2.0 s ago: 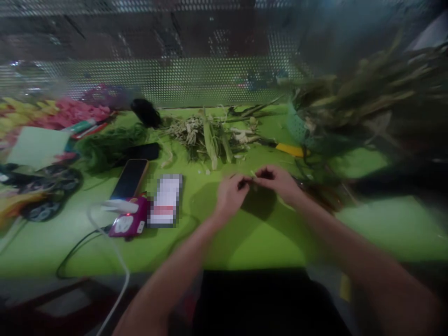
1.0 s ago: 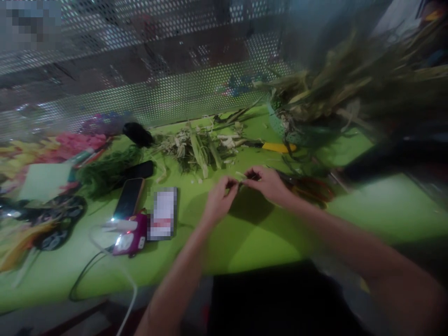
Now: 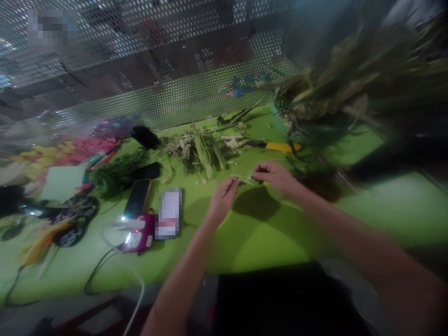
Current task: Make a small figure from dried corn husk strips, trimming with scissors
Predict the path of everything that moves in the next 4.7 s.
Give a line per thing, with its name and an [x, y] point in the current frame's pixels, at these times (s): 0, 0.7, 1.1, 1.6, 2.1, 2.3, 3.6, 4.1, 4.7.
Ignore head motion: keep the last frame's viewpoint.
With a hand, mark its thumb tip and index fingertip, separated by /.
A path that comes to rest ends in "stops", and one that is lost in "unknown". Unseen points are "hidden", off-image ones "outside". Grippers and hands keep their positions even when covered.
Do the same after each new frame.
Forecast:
small corn husk figure: [246, 181] [253, 188] [240, 178] [239, 178] [246, 185] [243, 185] [242, 180] [243, 182] [250, 186]
left hand: [238, 182]/[239, 190] [248, 192]/[253, 192] [236, 180]/[239, 185] [233, 179]/[235, 184] [244, 184]/[244, 188] [241, 183]/[241, 188] [242, 181]/[241, 185] [245, 188]/[245, 189] [257, 197]/[258, 198]
right hand: [252, 177]/[254, 178] [247, 176]/[253, 177] [247, 176]/[252, 182] [249, 180]/[255, 186] [245, 179]/[249, 181] [247, 180]/[248, 182] [246, 183]/[249, 188] [247, 182]/[247, 178] [247, 182]/[250, 182]

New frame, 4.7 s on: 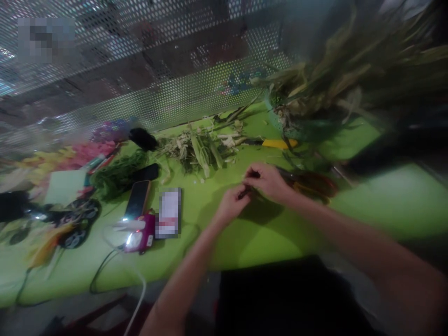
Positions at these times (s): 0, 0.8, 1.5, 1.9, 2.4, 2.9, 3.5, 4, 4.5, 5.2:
small corn husk figure: [246, 184] [244, 183] [234, 176] [239, 174] [237, 175] [235, 176] [239, 178] stops
left hand: [253, 195]/[255, 195] [243, 185]/[242, 184] [234, 176]/[232, 176] [240, 179]/[241, 178] [237, 177]/[238, 184] [237, 178]/[239, 182] [240, 180]/[239, 180] [237, 177]/[239, 178] [239, 179]/[239, 176] [243, 182]/[241, 180]
right hand: [243, 179]/[247, 180] [242, 175]/[247, 178] [237, 182]/[242, 181] [244, 179]/[246, 182] [241, 182]/[244, 186] [241, 178]/[245, 178] [244, 174]/[248, 178] [245, 176]/[243, 174] [243, 183]/[238, 183] [245, 176]/[246, 176]

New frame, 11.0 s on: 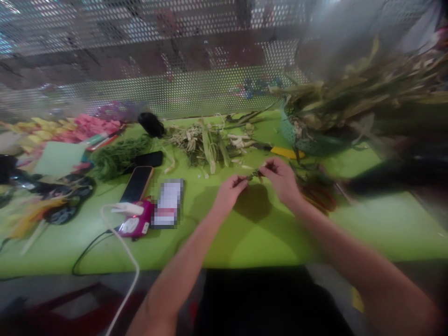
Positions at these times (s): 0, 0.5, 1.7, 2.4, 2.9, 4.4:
right hand: [260, 169]/[265, 169] [261, 169]/[266, 169] [255, 174]/[260, 175] [255, 173]/[260, 174] [253, 176]/[257, 177] [251, 180]/[253, 177]

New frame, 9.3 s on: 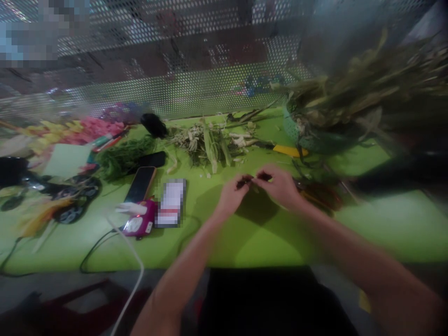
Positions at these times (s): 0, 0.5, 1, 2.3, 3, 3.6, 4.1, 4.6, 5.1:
left hand: [250, 184]/[253, 181] [252, 182]/[249, 181] [252, 184]/[249, 182] [251, 182]/[246, 180] [255, 184]/[251, 181] [252, 184]/[250, 184] [251, 192]/[249, 190] [255, 181]/[257, 182] [261, 179]/[263, 185]
right hand: [254, 179]/[257, 181] [252, 178]/[254, 179] [251, 183]/[253, 183] [253, 180]/[255, 179] [253, 180]/[257, 176] [257, 172]/[262, 170] [255, 173]/[261, 174] [256, 177]/[261, 175] [260, 174]/[265, 174]

